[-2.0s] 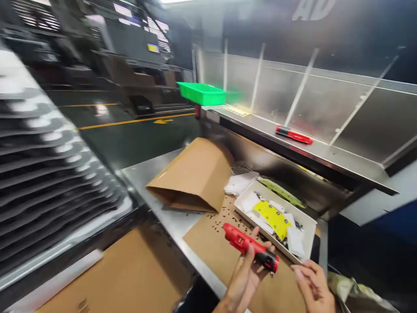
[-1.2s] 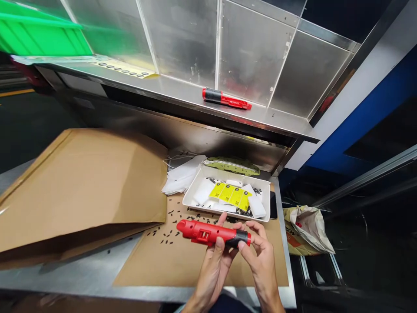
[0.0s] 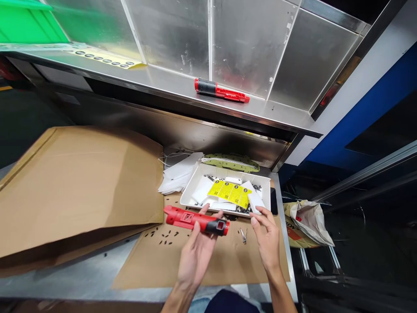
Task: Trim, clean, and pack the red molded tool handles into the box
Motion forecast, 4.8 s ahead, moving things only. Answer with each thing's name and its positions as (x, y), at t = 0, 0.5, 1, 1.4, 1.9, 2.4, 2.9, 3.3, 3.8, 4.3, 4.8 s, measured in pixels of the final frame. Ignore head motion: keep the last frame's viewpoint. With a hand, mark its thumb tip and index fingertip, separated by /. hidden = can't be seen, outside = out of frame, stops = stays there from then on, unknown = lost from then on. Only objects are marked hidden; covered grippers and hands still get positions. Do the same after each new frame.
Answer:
red handle with black grip: (197, 222) (184, 224) (214, 230) (234, 241) (236, 245) (237, 245) (238, 246) stops
small metal clippers: (244, 236) (239, 233) (258, 245) (253, 270) (248, 280) (246, 281) (262, 285) (250, 282) (249, 284) (250, 286) (265, 288)
left hand: (197, 219)/(203, 205) (177, 223)/(189, 210) (210, 228)/(212, 212) (227, 232)/(229, 219) (232, 237)/(235, 218) (232, 238)/(236, 219) (234, 237)/(241, 218) (233, 237)/(240, 218) (234, 239)/(241, 220) stops
right hand: (253, 218)/(249, 215) (238, 232)/(242, 230) (264, 238)/(253, 241) (261, 276)/(263, 257) (250, 289)/(255, 276) (252, 287)/(256, 276) (276, 304)/(283, 284) (257, 288)/(260, 276) (260, 290)/(261, 287) (255, 292)/(259, 288) (268, 301)/(272, 292)

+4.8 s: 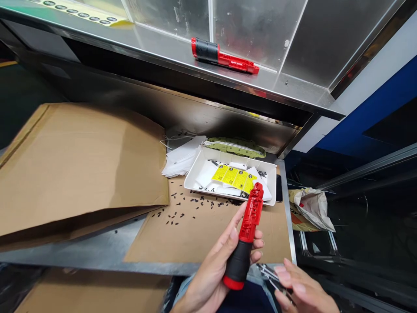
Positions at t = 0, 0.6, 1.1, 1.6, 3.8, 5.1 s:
small metal clippers: (272, 278) (258, 273) (262, 271) (261, 271) hidden hidden
white sponge pad: (266, 192) (266, 192) (266, 192) (266, 192) (242, 198) (253, 203)
right hand: (278, 295)/(283, 287) (267, 282)/(270, 281) (275, 284)/(282, 274) (273, 280)/(276, 277) (246, 206)/(241, 189) (257, 213)/(248, 198)

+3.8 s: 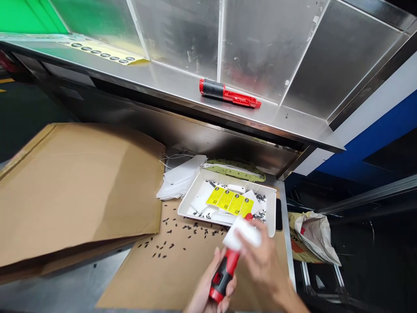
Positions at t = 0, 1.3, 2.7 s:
white sponge pad: (241, 235) (253, 246) (251, 229)
right hand: (245, 246)/(240, 224) (257, 258)/(247, 241) (252, 254)/(236, 235)

